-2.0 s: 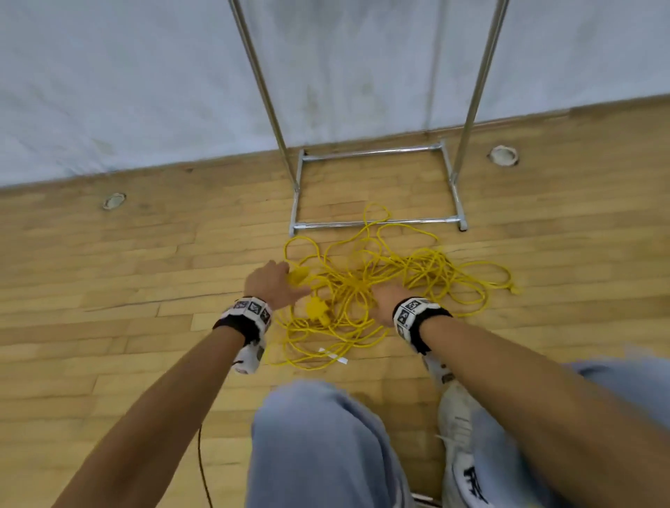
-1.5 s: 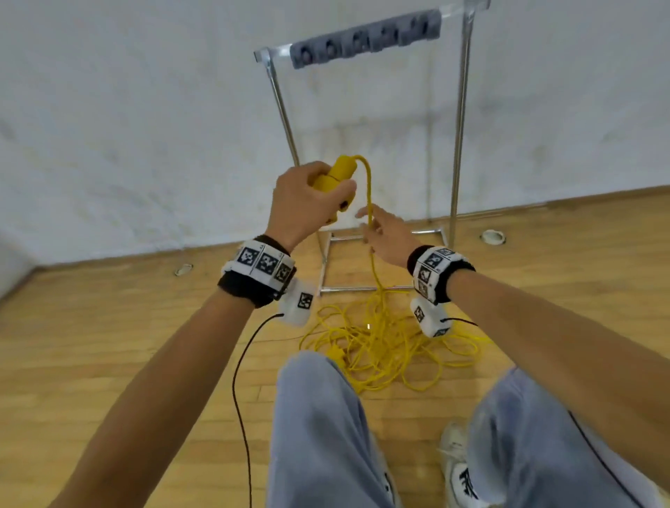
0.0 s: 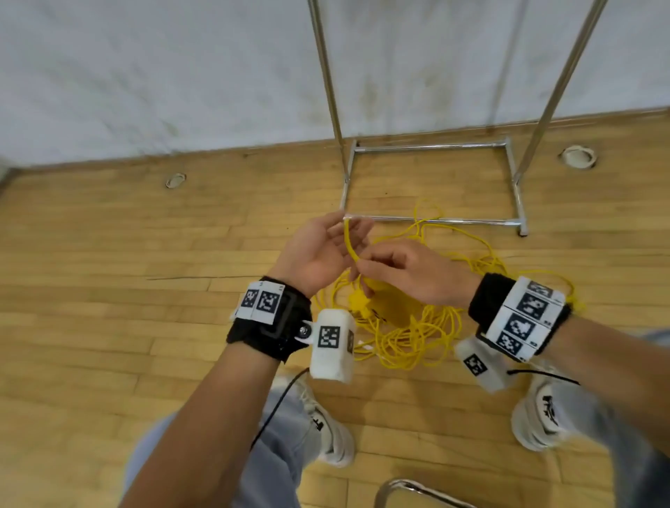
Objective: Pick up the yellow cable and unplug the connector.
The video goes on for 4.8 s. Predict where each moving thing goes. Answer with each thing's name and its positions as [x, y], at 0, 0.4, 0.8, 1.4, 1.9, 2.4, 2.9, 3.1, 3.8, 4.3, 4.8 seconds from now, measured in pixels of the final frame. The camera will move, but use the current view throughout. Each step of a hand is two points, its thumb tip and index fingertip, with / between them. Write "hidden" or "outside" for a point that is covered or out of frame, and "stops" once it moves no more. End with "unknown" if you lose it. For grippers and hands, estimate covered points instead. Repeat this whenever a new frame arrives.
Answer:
yellow extension cable: [398, 314] [399, 315] [403, 305] [410, 298] [405, 305] [401, 290] [396, 301] [398, 304] [396, 301] [399, 312] [398, 312]
left hand: [347, 217]/[361, 224] [362, 205]/[371, 221] [323, 189]/[339, 185] [408, 253]/[398, 265] [391, 238]/[391, 239] [387, 208]/[385, 216] [348, 206]/[351, 212] [362, 222]/[362, 230] [374, 229]/[376, 239] [356, 214]/[358, 225] [373, 213]/[368, 241]
right hand: [359, 262]/[357, 282] [389, 293]/[405, 304] [410, 286]/[420, 296] [448, 269]/[459, 275] [402, 265]/[405, 263] [393, 342]/[393, 332] [409, 301]/[414, 272] [402, 282]/[412, 264] [409, 226]/[400, 209] [390, 272]/[380, 253] [395, 242]/[388, 250]

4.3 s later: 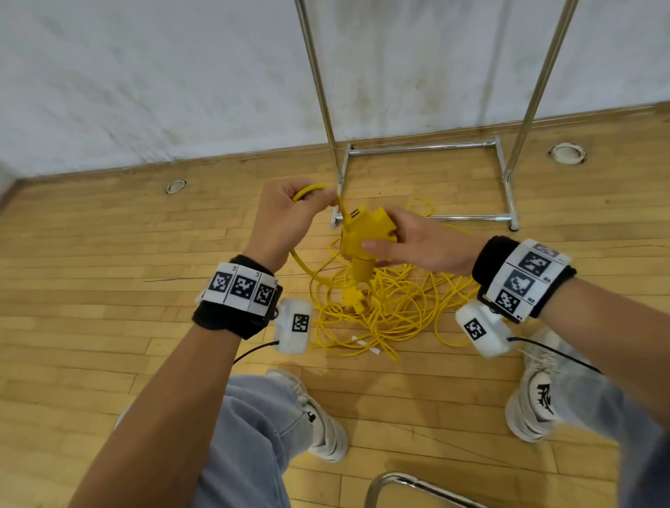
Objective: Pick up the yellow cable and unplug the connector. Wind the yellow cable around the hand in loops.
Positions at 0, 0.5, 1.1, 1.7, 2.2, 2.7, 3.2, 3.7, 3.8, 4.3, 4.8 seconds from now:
yellow extension cable: [383, 293] [380, 293] [377, 292] [381, 288] [380, 297] [377, 293] [378, 294] [391, 301] [391, 301] [380, 305] [367, 293]
left hand: [331, 189]/[335, 201] [346, 184]/[344, 214] [361, 184]/[338, 220] [341, 161]/[338, 200] [356, 250]/[359, 225] [317, 221]/[312, 212] [341, 242]/[337, 227] [372, 230]/[387, 260] [365, 227]/[387, 247] [339, 224]/[356, 233] [300, 180]/[313, 201]
right hand: [364, 242]/[357, 229] [365, 209]/[364, 224] [383, 177]/[351, 205] [365, 218]/[361, 224] [358, 244]/[364, 251] [364, 255]/[368, 274] [357, 244]/[376, 263] [375, 235]/[393, 256] [374, 238]/[381, 259] [359, 251]/[359, 258] [365, 257]/[363, 269]

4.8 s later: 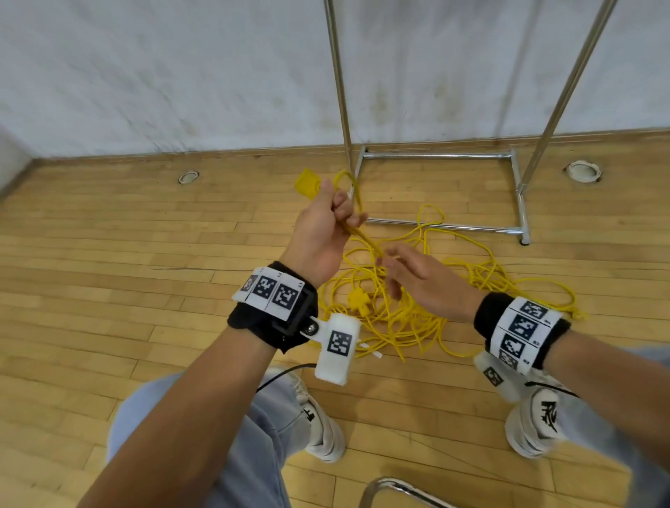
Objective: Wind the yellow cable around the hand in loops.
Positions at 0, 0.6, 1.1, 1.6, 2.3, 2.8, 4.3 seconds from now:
yellow extension cable: [382, 295] [383, 287] [385, 289] [383, 274] [385, 279] [363, 286] [395, 288]
left hand: [324, 179]/[337, 200] [300, 169]/[315, 184] [307, 169]/[313, 186] [314, 171]/[309, 195] [272, 160]/[265, 183] [282, 170]/[281, 191] [330, 174]/[325, 204]
right hand: [383, 260]/[378, 271] [393, 245]/[422, 271] [386, 241]/[405, 269] [364, 288]/[393, 310] [422, 186]/[410, 186] [360, 298]/[380, 303] [404, 192]/[407, 214]

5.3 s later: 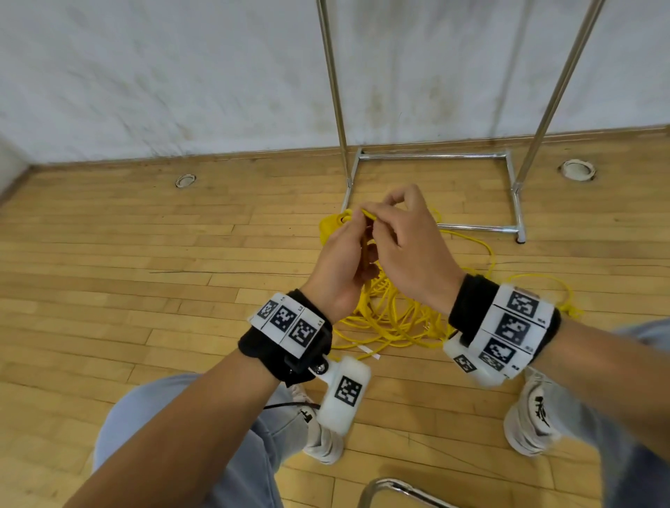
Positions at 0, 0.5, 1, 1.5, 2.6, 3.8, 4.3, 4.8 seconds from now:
yellow extension cable: [387, 304] [375, 305] [362, 303] [372, 296] [372, 279] [386, 281] [400, 280] [405, 261]
left hand: [359, 210]/[389, 215] [341, 188]/[360, 212] [311, 173]/[323, 192] [299, 167]/[310, 186] [257, 165]/[273, 178] [306, 177]/[319, 194] [316, 168]/[317, 184] [378, 180]/[397, 183]
right hand: [377, 215]/[361, 201] [366, 232]/[375, 190] [367, 287]/[360, 281] [373, 281]/[385, 294] [360, 317]/[366, 319] [399, 278]/[400, 277] [423, 221]/[400, 189] [410, 172]/[404, 162]

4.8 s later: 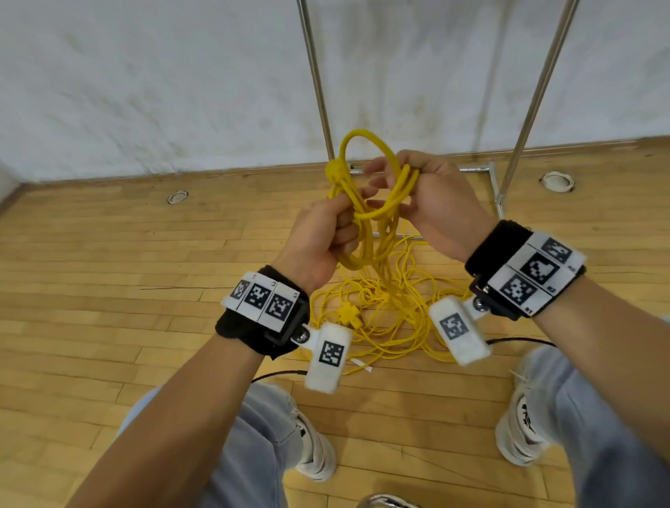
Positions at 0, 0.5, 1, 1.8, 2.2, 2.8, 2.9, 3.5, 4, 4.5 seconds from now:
yellow extension cable: [385, 274] [389, 275] [386, 285] [380, 291] [387, 288] [377, 290] [377, 291] [376, 296] [380, 293] [382, 294]
left hand: [358, 198]/[375, 200] [369, 189]/[378, 197] [346, 201]/[344, 204] [358, 199]/[358, 221] [383, 202]/[363, 233] [358, 200]/[351, 220] [361, 205]/[351, 220] [374, 215]/[363, 227] [373, 207]/[362, 226] [372, 216]/[369, 216]
right hand: [387, 190]/[380, 181] [407, 192]/[393, 180] [405, 194]/[394, 183] [357, 196]/[370, 168] [365, 208]/[367, 162] [380, 221]/[364, 173] [368, 221]/[365, 175] [381, 177]/[367, 177] [382, 186]/[371, 183] [387, 197]/[376, 200]

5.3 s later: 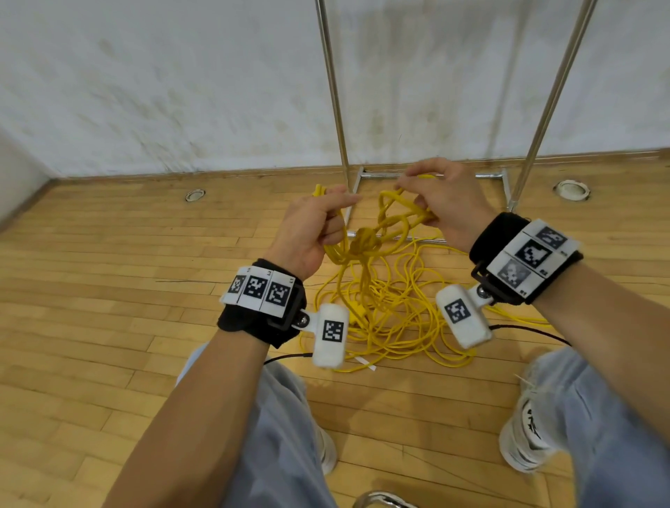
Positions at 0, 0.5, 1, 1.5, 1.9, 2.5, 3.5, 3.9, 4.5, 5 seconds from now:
yellow extension cable: [377, 288] [384, 300] [371, 312] [382, 312] [385, 309] [391, 310] [384, 310] [382, 311] [388, 325] [387, 317]
left hand: [355, 205]/[345, 195] [340, 191]/[310, 202] [331, 186]/[301, 200] [325, 190]/[296, 202] [309, 189]/[283, 199] [378, 234]/[361, 246] [245, 189]/[261, 191] [228, 189]/[246, 194] [313, 179]/[320, 208] [283, 168]/[288, 195]
right hand: [396, 183]/[403, 174] [368, 209]/[371, 183] [332, 268]/[348, 239] [379, 270]/[374, 244] [373, 254]/[387, 222] [394, 230]/[393, 226] [437, 248]/[436, 266] [459, 266]/[458, 264] [354, 252]/[354, 276] [393, 262]/[412, 290]

